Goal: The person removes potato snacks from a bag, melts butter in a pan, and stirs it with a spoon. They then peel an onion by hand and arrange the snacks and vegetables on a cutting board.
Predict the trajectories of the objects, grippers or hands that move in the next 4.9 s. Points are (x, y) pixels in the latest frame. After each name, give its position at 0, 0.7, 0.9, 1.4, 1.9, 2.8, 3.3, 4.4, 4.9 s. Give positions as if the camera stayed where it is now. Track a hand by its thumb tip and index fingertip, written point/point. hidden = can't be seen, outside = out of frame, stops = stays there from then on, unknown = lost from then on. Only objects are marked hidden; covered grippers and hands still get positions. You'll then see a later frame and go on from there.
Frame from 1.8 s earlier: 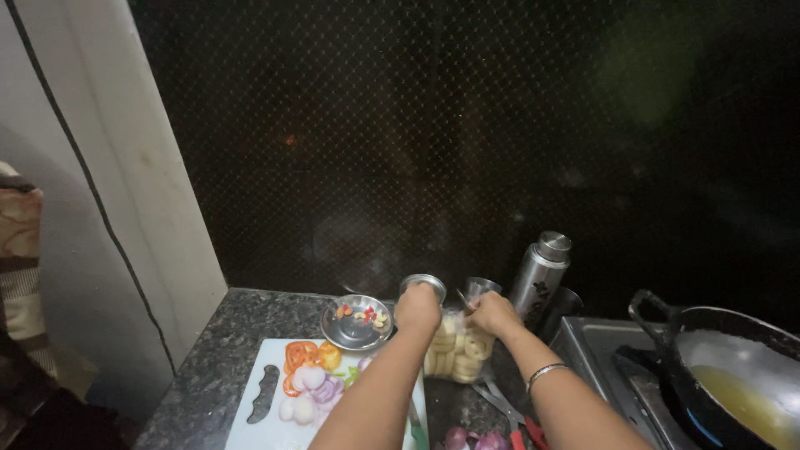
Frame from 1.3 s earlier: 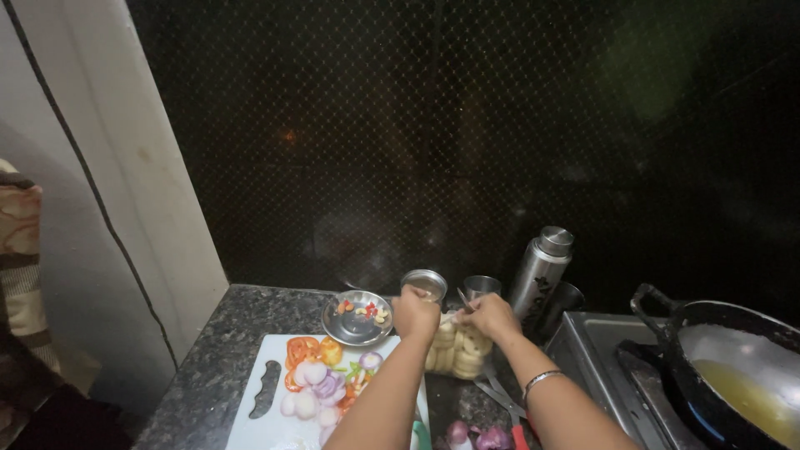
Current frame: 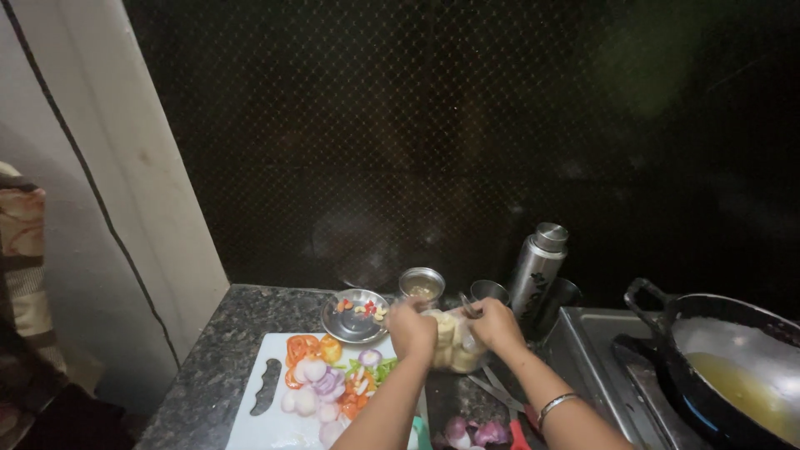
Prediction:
steel spoon: (466, 302) (484, 311) (480, 311) (507, 326) (510, 324) (509, 314) (497, 357) (449, 374) (449, 362)
round smiley potato snack: hidden hidden hidden (464, 327) (463, 326) (465, 278) (451, 328) (412, 383) (411, 384)
left hand: (424, 316)/(426, 305) (444, 322)/(442, 322) (446, 322)/(442, 321) (445, 326)/(441, 316) (443, 324)/(441, 318) (464, 280)/(465, 281) (438, 321)/(444, 320) (389, 385)/(392, 378) (389, 383)/(390, 373)
right hand: (465, 316)/(467, 308) (473, 330)/(483, 319) (475, 339)/(476, 317) (482, 338)/(484, 329) (482, 343)/(479, 321) (482, 277)/(486, 289) (466, 323)/(474, 332) (427, 377)/(435, 386) (428, 364)/(436, 373)

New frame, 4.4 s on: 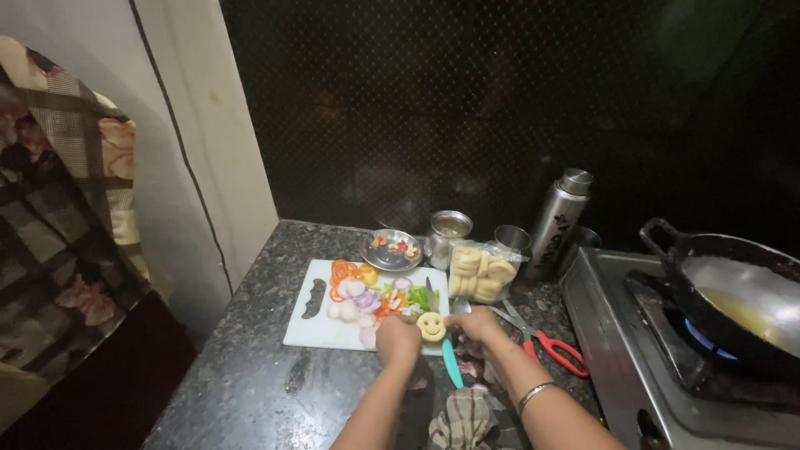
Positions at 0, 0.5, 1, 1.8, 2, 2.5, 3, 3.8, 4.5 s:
clear plastic bag of potato snacks: (481, 273) (481, 273) (497, 254) (502, 250) (500, 251) (504, 260) (504, 270) (496, 263) (489, 267)
steel spoon: (468, 320) (468, 309) (527, 225) (514, 234) (522, 237) (532, 269) (529, 282) (519, 260) (526, 260)
round smiley potato snack: (431, 328) (430, 327) (446, 317) stops
left hand: (410, 325)/(414, 319) (411, 322)/(412, 313) (462, 227)/(461, 223) (469, 248)/(464, 242) (481, 234)/(478, 231) (506, 230)/(504, 231) (504, 231)/(498, 230) (487, 219)/(485, 228) (467, 226)/(460, 230)
right hand: (447, 321)/(454, 330) (448, 310)/(455, 319) (518, 227)/(518, 228) (509, 248)/(515, 242) (512, 243)/(525, 242) (507, 268)/(505, 263) (506, 268)/(507, 265) (496, 260)/(505, 259) (515, 262)/(528, 244)

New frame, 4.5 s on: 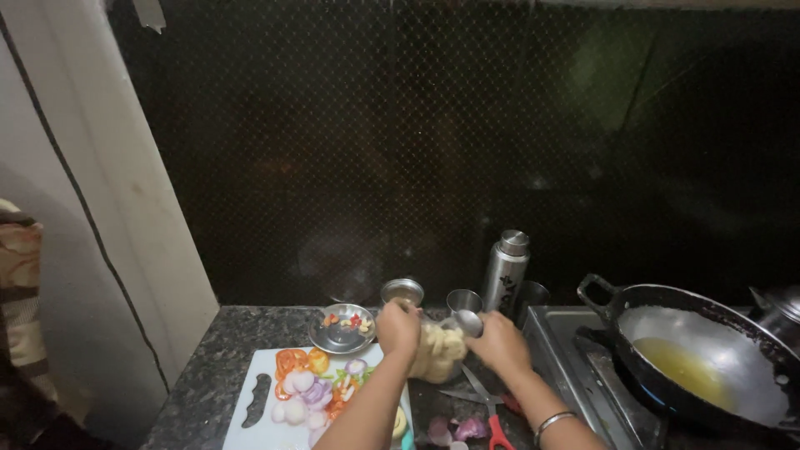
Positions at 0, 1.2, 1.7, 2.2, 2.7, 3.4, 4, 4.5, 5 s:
clear plastic bag of potato snacks: (438, 350) (467, 338) stops
steel spoon: (476, 333) (715, 293) outside outside outside (756, 329) (741, 334) (761, 323) (739, 334)
left hand: (415, 304)/(409, 307) (671, 268)/(648, 249) (793, 258)/(771, 223) (785, 248)/(782, 253) (770, 282)/(773, 263) (704, 272)/(672, 256) (710, 276)/(676, 257) (715, 278)/(682, 259) (712, 284)/(678, 262)
right hand: (466, 337)/(476, 315) (708, 318)/(699, 293) outside/(789, 236) outside outside (782, 303)/(754, 311) (770, 308)/(742, 315) (780, 300)/(758, 304) (761, 310)/(737, 315)

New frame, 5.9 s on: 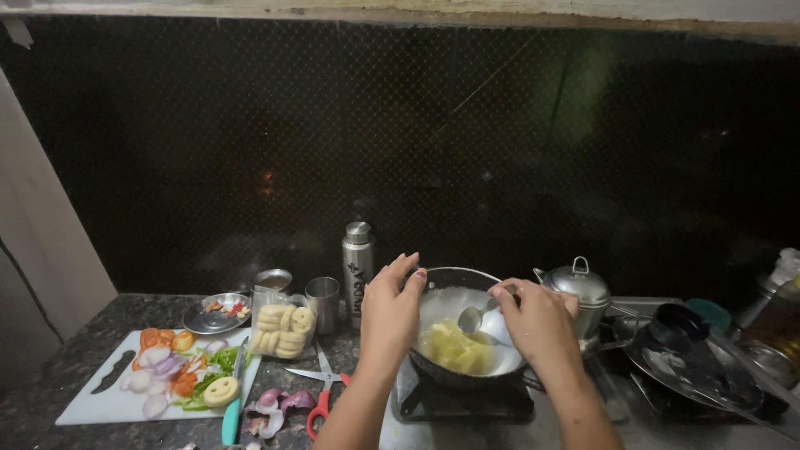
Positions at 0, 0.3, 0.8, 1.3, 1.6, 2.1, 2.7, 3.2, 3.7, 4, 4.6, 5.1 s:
steel spoon: (486, 307) (484, 309) (471, 308) (456, 313) (462, 310) (464, 312) (445, 310) (445, 315) (443, 313) (448, 324) (483, 311) (480, 317)
small pale yellow food piece: (445, 333) (441, 334) (440, 332) (428, 341) (426, 343) (426, 340) (427, 337) (424, 338) (427, 341) (433, 343) (440, 339) (443, 338)
right hand: (496, 289)/(498, 293) (491, 290)/(491, 296) (475, 294)/(474, 296) (467, 293)/(465, 296) (474, 291)/(473, 296) (473, 299)/(470, 302) (452, 308)/(447, 306) (457, 316)/(453, 312) (455, 311)/(452, 305) (454, 317)/(448, 313) (490, 290)/(490, 296) (492, 298)/(492, 304)

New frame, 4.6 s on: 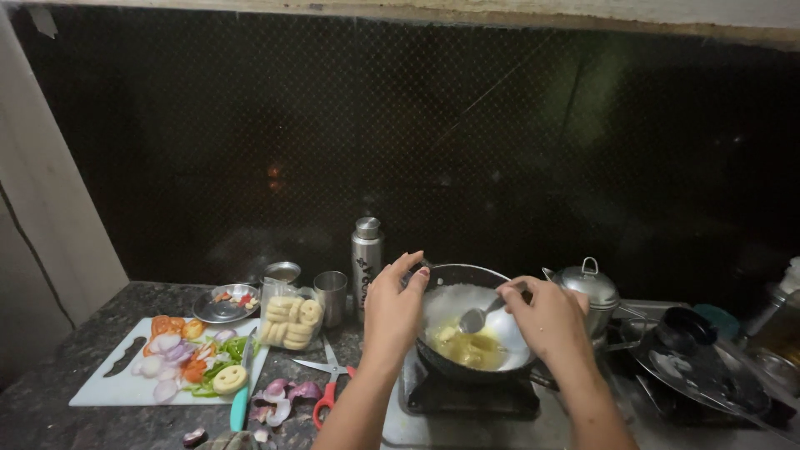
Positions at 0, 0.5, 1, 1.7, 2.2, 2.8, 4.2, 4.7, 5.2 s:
steel spoon: (491, 309) (488, 315) (483, 308) (480, 302) (482, 300) (483, 303) (488, 295) (488, 317) (475, 319)
small pale yellow food piece: (448, 335) (450, 334) (438, 340) (441, 342) (441, 342) (441, 342) (441, 342) (447, 344) (433, 342)
right hand: (499, 288)/(498, 294) (500, 296)/(499, 302) (500, 291)/(499, 295) (495, 289)/(490, 289) (494, 289)/(492, 291) (494, 291)/(490, 294) (508, 279)/(507, 280) (500, 294)/(501, 299) (488, 298)/(489, 305)

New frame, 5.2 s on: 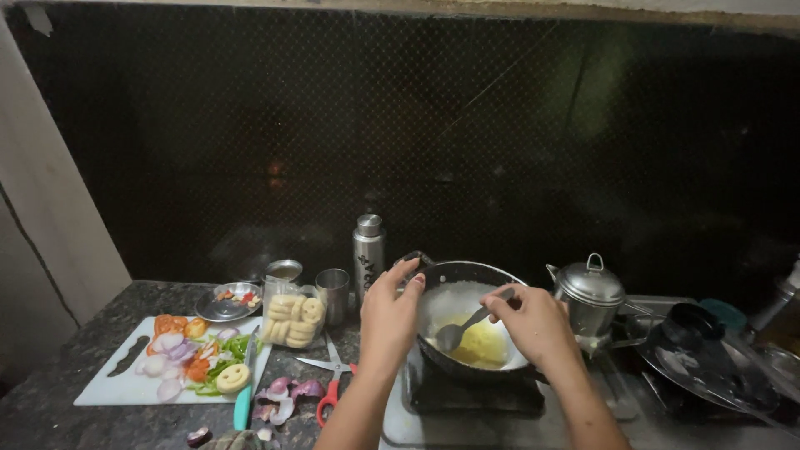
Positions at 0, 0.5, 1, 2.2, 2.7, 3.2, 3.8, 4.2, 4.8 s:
steel spoon: (475, 319) (482, 309) (495, 302) (494, 287) (501, 291) (483, 293) (460, 297) (456, 282) (533, 237)
small pale yellow food piece: (432, 342) (435, 326) (455, 321) (448, 334) stops
left hand: (417, 276)/(413, 260) (413, 279)/(408, 262) (411, 276)/(405, 259) (412, 273)/(407, 257) (417, 274)/(412, 257) (546, 314)/(544, 266) (559, 336)/(568, 309) (554, 314)/(560, 283) (481, 257)/(482, 198)
right hand: (488, 298)/(489, 304) (514, 287)/(502, 289) (522, 285)/(514, 289) (510, 278)/(509, 279) (518, 278)/(515, 281) (521, 307)/(517, 308) (527, 322)/(531, 319) (532, 296)/(533, 287) (552, 239)/(542, 226)

